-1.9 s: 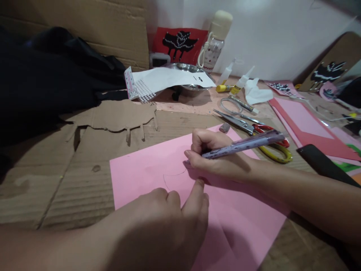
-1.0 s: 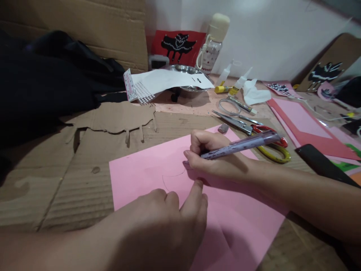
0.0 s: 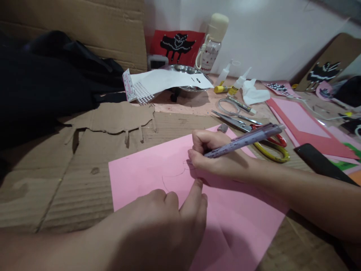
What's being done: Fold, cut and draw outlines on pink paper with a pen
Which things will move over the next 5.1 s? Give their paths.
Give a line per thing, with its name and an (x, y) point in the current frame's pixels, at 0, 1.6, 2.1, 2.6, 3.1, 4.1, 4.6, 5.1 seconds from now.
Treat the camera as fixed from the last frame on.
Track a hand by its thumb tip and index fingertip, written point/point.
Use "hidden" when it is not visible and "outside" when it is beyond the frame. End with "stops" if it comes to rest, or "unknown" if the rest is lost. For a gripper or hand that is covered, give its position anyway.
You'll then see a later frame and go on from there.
purple pen: (238, 143) (260, 131) (258, 150) (234, 188) (231, 190) (219, 189) (214, 187) (213, 186)
small gray eraser: (223, 128) (223, 128) (217, 134) hidden hidden hidden hidden hidden
left hand: (185, 229)/(195, 199) (172, 217)/(195, 199) (189, 219)/(195, 199) (194, 224)/(200, 201) (191, 223)/(199, 196) (181, 217)/(196, 200) stops
right hand: (184, 154)/(202, 157) (220, 118)/(215, 122) (213, 139)/(209, 140) (205, 165)/(193, 173) (204, 167)/(192, 177) (197, 167)/(190, 176) (190, 165)/(190, 176) (194, 169)/(186, 176)

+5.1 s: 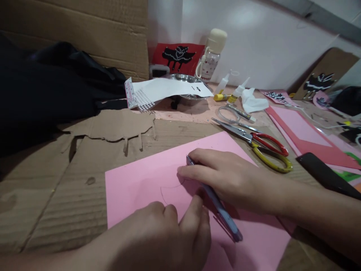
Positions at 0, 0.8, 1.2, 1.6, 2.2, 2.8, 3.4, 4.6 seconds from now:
purple pen: (214, 199) (231, 202) (228, 202) (228, 202) (235, 203) (229, 202) (232, 206) (213, 199)
left hand: (180, 235)/(199, 212) (181, 239)/(201, 214) (187, 230)/(201, 213) (192, 231)/(200, 210) (193, 235)/(197, 212) (187, 241)/(197, 211) (179, 236)/(201, 207) (188, 245)/(202, 214)
right hand: (194, 180)/(187, 187) (202, 179)/(195, 188) (200, 183)/(195, 191) (201, 185)/(197, 191) (200, 178)/(191, 181) (202, 180)/(196, 190) (204, 181)/(197, 190) (191, 179)/(185, 187)

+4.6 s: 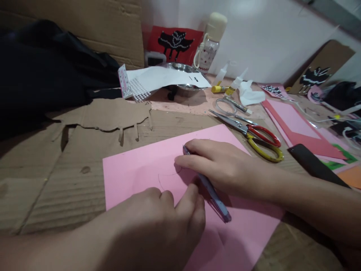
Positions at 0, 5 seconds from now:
purple pen: (208, 185) (240, 156)
left hand: (184, 227)/(198, 200) (176, 230)/(195, 208)
right hand: (187, 167)/(181, 175) (200, 141)/(193, 141)

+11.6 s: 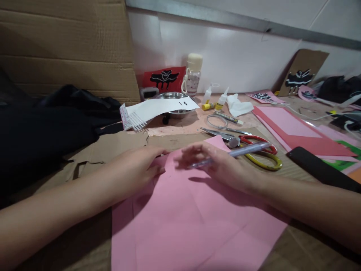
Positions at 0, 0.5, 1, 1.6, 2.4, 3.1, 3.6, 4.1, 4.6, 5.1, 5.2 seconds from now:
purple pen: (231, 154) (228, 151) (233, 148) (235, 142) (237, 151) (216, 153) (228, 149) (210, 147) (214, 148) stops
right hand: (201, 143)/(188, 151) (207, 133)/(191, 144) (207, 136)/(199, 152) (210, 130)/(205, 144) (208, 140)/(203, 155) (196, 140)/(186, 158) (187, 149)/(191, 155) (170, 158)/(188, 157) (168, 164)/(185, 160) (169, 162)/(186, 161) (167, 166)/(186, 162)

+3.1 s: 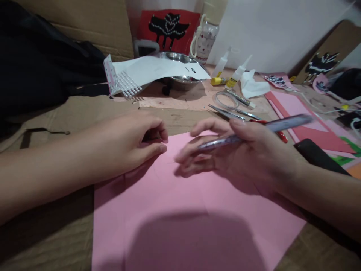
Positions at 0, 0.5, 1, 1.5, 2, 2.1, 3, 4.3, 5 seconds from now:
purple pen: (251, 132) (266, 128) (234, 124) (239, 126) (237, 125) (236, 125) (238, 126) (234, 121) (248, 100)
left hand: (164, 141)/(161, 144) (166, 142)/(161, 149) (167, 144)/(161, 152) (170, 145)/(157, 151) (165, 147)/(157, 152) stops
right hand: (220, 112)/(199, 137) (198, 125)/(204, 133) (173, 135)/(198, 137) (170, 143)/(193, 140) (171, 140)/(194, 142) (168, 145)/(193, 143) (174, 141)/(195, 143) (184, 150)/(201, 145) (198, 94)/(210, 121)

